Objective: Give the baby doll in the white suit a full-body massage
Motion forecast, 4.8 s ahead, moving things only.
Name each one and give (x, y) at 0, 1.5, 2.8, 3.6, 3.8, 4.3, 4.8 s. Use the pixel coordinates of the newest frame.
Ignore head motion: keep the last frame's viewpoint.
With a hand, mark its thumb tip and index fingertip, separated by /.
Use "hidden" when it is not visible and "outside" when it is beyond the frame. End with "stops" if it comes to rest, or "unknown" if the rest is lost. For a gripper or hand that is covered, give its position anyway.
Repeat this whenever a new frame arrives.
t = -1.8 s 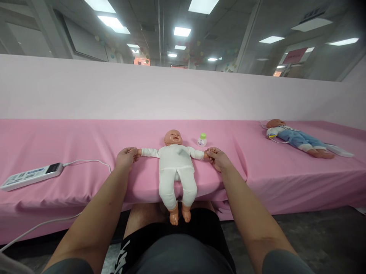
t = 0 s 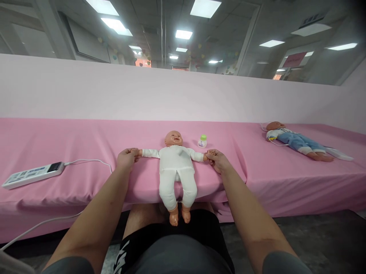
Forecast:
left hand: (138, 150)/(136, 151) (144, 148)/(143, 150) (147, 146)/(147, 148) (157, 146)/(156, 146) (168, 158)/(168, 155) (158, 149)/(156, 148) (147, 146)/(147, 148)
right hand: (206, 155)/(209, 154) (174, 159)/(169, 156) (203, 151)/(203, 152) (195, 150)/(196, 145) (187, 158)/(181, 153) (195, 152)/(195, 146) (204, 150)/(209, 148)

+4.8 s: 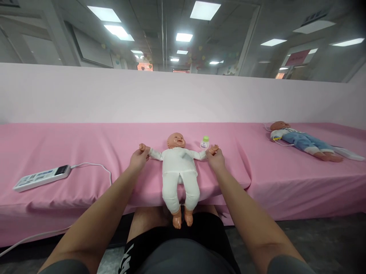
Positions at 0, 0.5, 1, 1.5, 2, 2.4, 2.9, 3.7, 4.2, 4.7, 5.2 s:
left hand: (150, 148)/(150, 150) (170, 164)/(173, 162) unknown
right hand: (207, 151)/(211, 149) (190, 164)/(181, 159) (207, 150)/(209, 149) (205, 151)/(207, 148) (190, 165)/(183, 160) (200, 146)/(201, 144) (208, 146)/(208, 146) (196, 155)/(196, 148) (207, 147)/(208, 147) (190, 163)/(181, 160) (210, 147)/(212, 146)

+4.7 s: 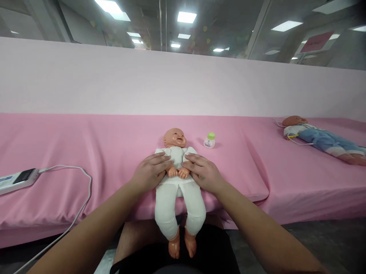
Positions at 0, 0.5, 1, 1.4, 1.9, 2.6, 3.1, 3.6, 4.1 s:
baby doll in white suit: (178, 177) (179, 176) (176, 176) (172, 167) stops
left hand: (166, 169)/(174, 165) (138, 148)/(136, 149) unknown
right hand: (192, 169)/(181, 166) (218, 147)/(219, 146) (208, 143)/(209, 141) (203, 134)/(207, 131) (185, 161)/(177, 156) (203, 141)/(205, 137) (201, 139)/(203, 133) (185, 157)/(178, 153) (207, 140)/(209, 144)

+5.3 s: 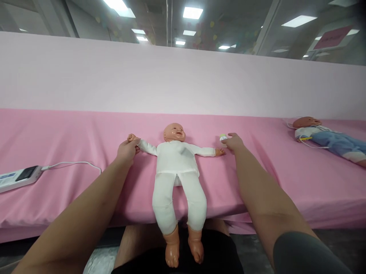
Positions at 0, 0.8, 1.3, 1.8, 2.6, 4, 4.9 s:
small bottle with green cap: (225, 139) (235, 137) (233, 139) stops
left hand: (140, 140)/(139, 141) (139, 141)/(137, 141) (139, 141)/(137, 141) (140, 140)/(138, 141) (149, 141)/(146, 138) (159, 145)/(158, 140) (138, 144)/(129, 141)
right hand: (221, 142)/(229, 134) (228, 143)/(241, 132) (230, 135)/(245, 127) unknown

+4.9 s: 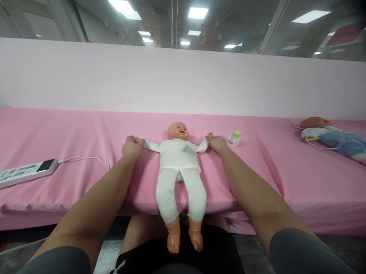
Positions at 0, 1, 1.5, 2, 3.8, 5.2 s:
left hand: (143, 141)/(135, 138) (167, 252)/(170, 219) (160, 234)/(154, 208) unknown
right hand: (206, 136)/(208, 142) (203, 137)/(202, 137) (204, 133)/(204, 133) (187, 144)/(185, 134) (205, 130)/(204, 125) unknown

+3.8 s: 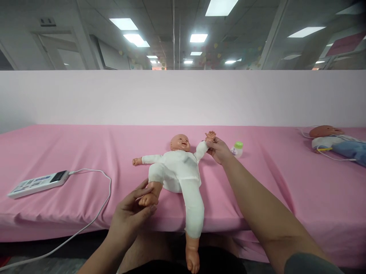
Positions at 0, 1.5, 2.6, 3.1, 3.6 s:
left hand: (156, 204)/(151, 188) (162, 245)/(156, 227) (166, 200)/(162, 187) unknown

